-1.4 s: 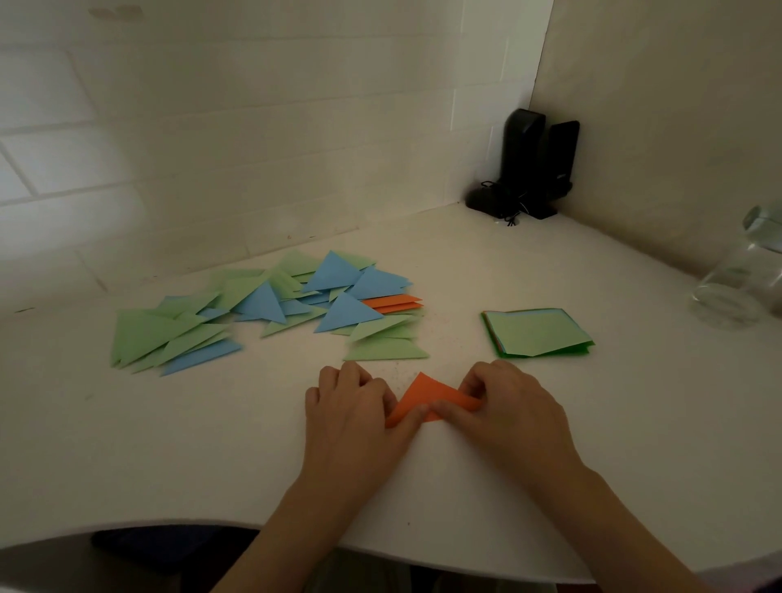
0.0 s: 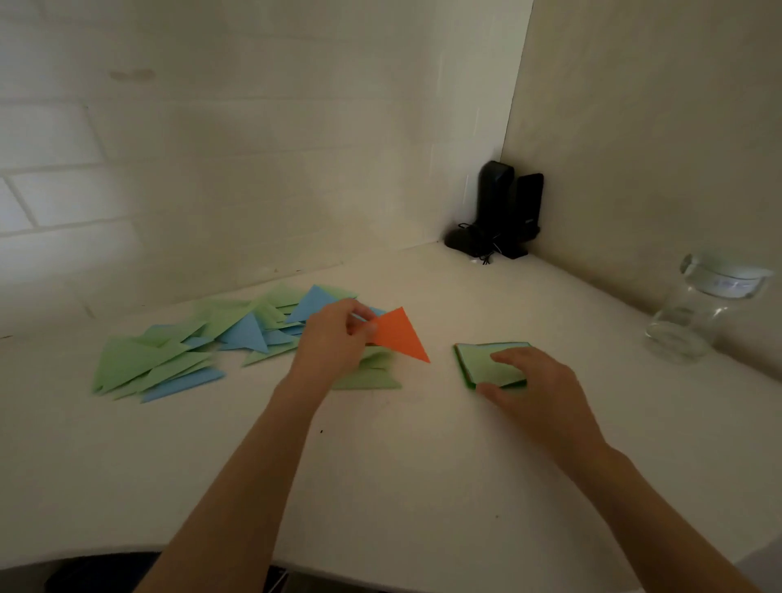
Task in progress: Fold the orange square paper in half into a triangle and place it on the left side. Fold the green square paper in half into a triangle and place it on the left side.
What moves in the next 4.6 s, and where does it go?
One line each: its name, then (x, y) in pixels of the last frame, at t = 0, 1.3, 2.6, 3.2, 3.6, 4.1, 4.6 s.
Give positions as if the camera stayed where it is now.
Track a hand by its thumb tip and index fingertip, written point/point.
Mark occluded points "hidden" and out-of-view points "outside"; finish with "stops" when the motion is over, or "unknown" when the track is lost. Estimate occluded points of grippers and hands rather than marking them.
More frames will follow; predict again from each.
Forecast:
light green square paper: (491, 363) (494, 361) (420, 420) (418, 423) (431, 410) (430, 411) (425, 419)
left hand: (373, 322)/(376, 319) (415, 382)/(419, 365) (403, 454)/(402, 438) (391, 465)/(413, 429) (411, 444)/(411, 444) (427, 439)/(416, 418) (411, 436)/(406, 410)
right hand: (481, 390)/(493, 363) (489, 374)/(495, 372) (420, 458)/(419, 437) (409, 436)/(416, 444) (424, 447)/(428, 443) (430, 434)/(445, 446) (432, 439)/(442, 417)

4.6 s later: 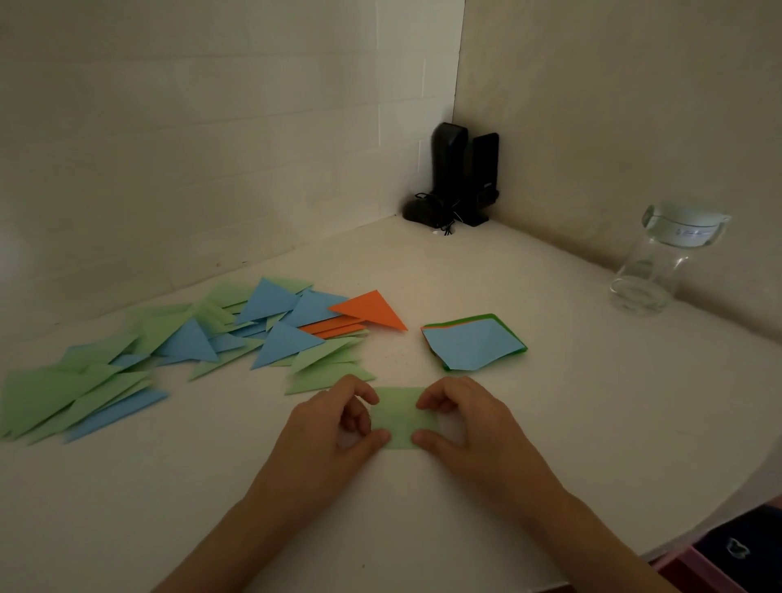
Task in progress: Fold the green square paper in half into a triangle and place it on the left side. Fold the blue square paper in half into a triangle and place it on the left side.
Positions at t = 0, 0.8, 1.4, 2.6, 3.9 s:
light green square paper: (402, 417) (408, 434) (394, 412) (399, 412) (381, 320)
left hand: (389, 435)/(381, 409) (424, 467)/(395, 448) (379, 419)/(366, 420) (390, 406)/(381, 391) (375, 312)/(362, 303)
right hand: (412, 434)/(420, 409) (427, 418)/(406, 406) (409, 415)/(428, 421) (423, 416)/(432, 406) (466, 367)/(471, 368)

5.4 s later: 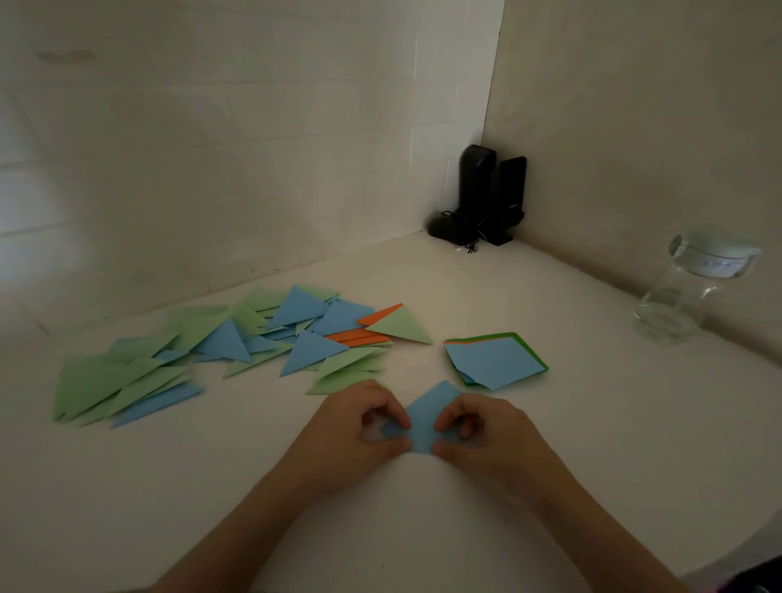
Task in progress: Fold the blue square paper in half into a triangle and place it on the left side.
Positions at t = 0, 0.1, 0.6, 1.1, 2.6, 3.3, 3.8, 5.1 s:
blue square paper: (428, 416) (428, 417) (424, 425) (431, 424) (442, 417) (419, 426) (402, 415) (407, 419)
left hand: (411, 441)/(407, 422) (405, 440)/(408, 423) (399, 457)/(422, 421) (419, 439)/(395, 443) (440, 454)/(434, 447) (412, 442)/(393, 444) (398, 417)/(379, 414) (408, 409)/(390, 375)
right hand: (432, 446)/(438, 428) (437, 446)/(439, 430) (430, 433)/(436, 438) (440, 466)/(445, 448) (446, 449)/(454, 429) (437, 435)/(429, 424) (415, 421)/(434, 431) (431, 427)/(445, 422)

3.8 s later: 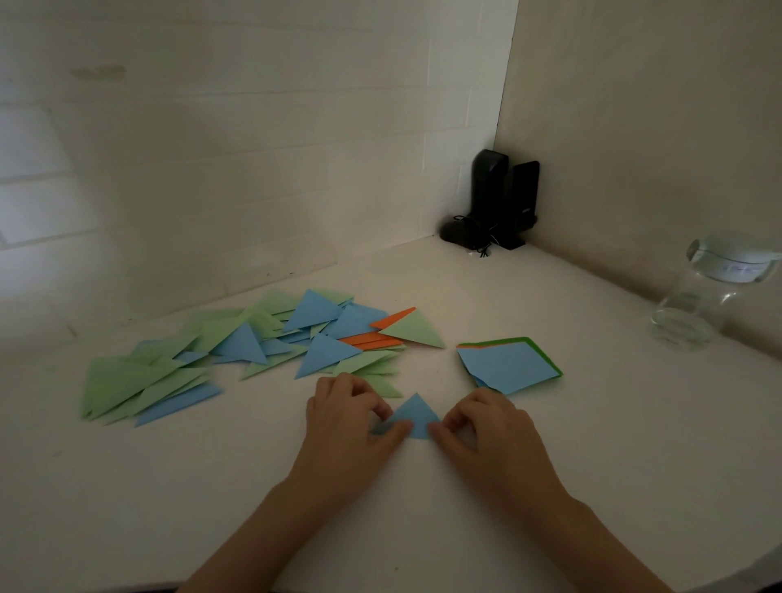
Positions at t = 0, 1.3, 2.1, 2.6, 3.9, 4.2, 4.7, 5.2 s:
blue square paper: (415, 418) (420, 423) (429, 344) (433, 352) (425, 353) stops
blue square paper: (508, 366) (508, 366) (508, 366) (502, 360) (459, 414) (454, 422) (451, 426) (461, 426)
left hand: (412, 421)/(392, 417) (421, 413)/(403, 379) (419, 333)/(415, 330) (418, 339)/(414, 345) (446, 443)/(440, 432) (432, 443)/(431, 424) (412, 453)/(436, 419) (441, 438)/(445, 437)
right hand: (428, 424)/(447, 435) (444, 430)/(458, 426) (497, 390)/(496, 382) (503, 386)/(503, 386) (443, 449)/(463, 441) (462, 455)/(465, 434) (455, 435)/(459, 442) (470, 440)/(477, 443)

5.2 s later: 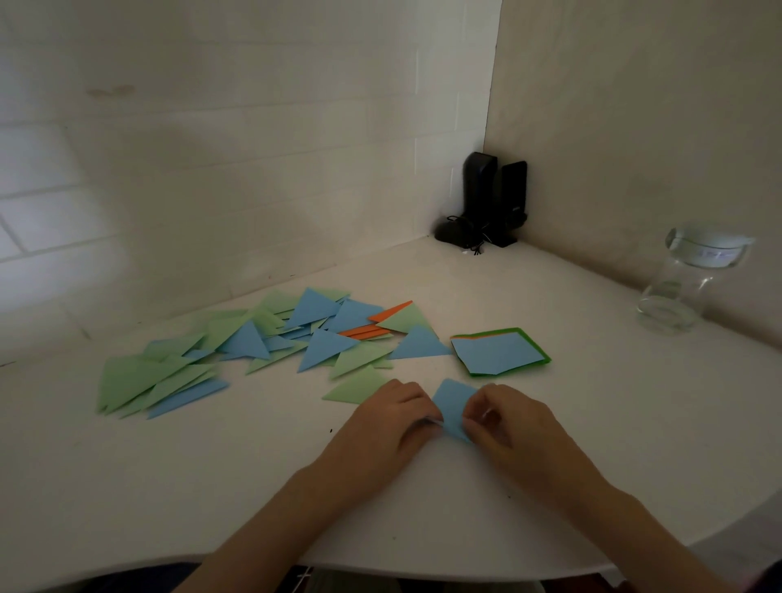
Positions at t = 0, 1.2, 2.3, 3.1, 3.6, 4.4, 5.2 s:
blue square paper: (452, 407) (455, 410) (436, 411) (436, 407) (436, 410) (424, 407) (424, 360)
left hand: (435, 420)/(439, 420) (433, 421)/(421, 409) (413, 422)/(413, 417) (426, 401)/(409, 410) (402, 419)/(413, 408) (395, 395)/(405, 384) (399, 358)/(406, 354)
right hand: (463, 421)/(468, 422) (473, 433)/(479, 407) (446, 417)/(452, 416) (444, 409)/(474, 413) (459, 415)/(476, 413) (470, 407)/(482, 399) (483, 361)/(484, 371)

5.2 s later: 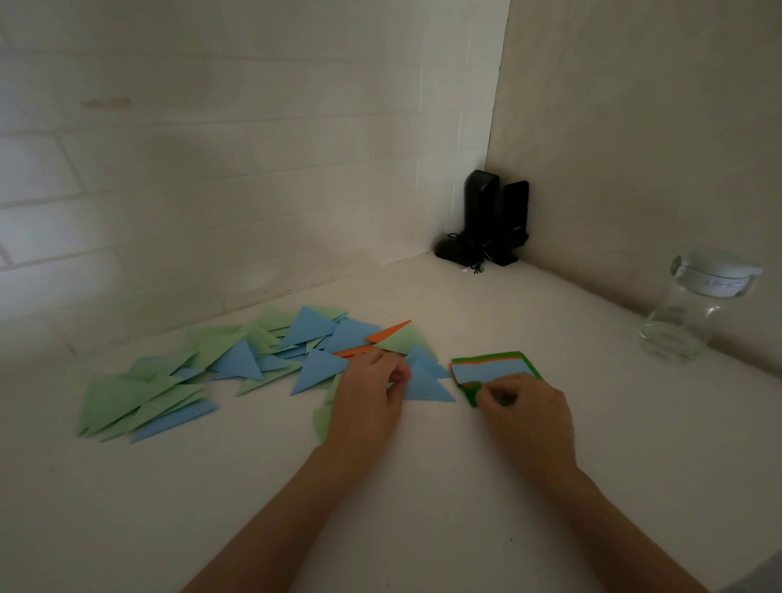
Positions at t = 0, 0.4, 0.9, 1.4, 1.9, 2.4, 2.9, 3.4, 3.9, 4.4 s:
blue square paper: (492, 372) (493, 381) (451, 445) (449, 443) (445, 447) (441, 454) (447, 458) (448, 466) (450, 470) (464, 468)
left hand: (397, 382)/(404, 379) (421, 445)/(426, 440) (429, 485)/(428, 466) (444, 469)/(424, 471) (421, 469)/(420, 458) (411, 493)/(436, 449) (428, 473)/(423, 473) (442, 468)/(414, 477) (433, 474)/(413, 467) (489, 502)/(455, 474)
right hand: (483, 387)/(484, 398) (479, 398)/(498, 402) (434, 491)/(458, 490) (440, 478)/(461, 484) (457, 478)/(458, 466) (438, 462)/(448, 467) (458, 498)/(461, 489) (459, 486)/(474, 495) (469, 486)/(473, 458) (501, 470)/(465, 413)

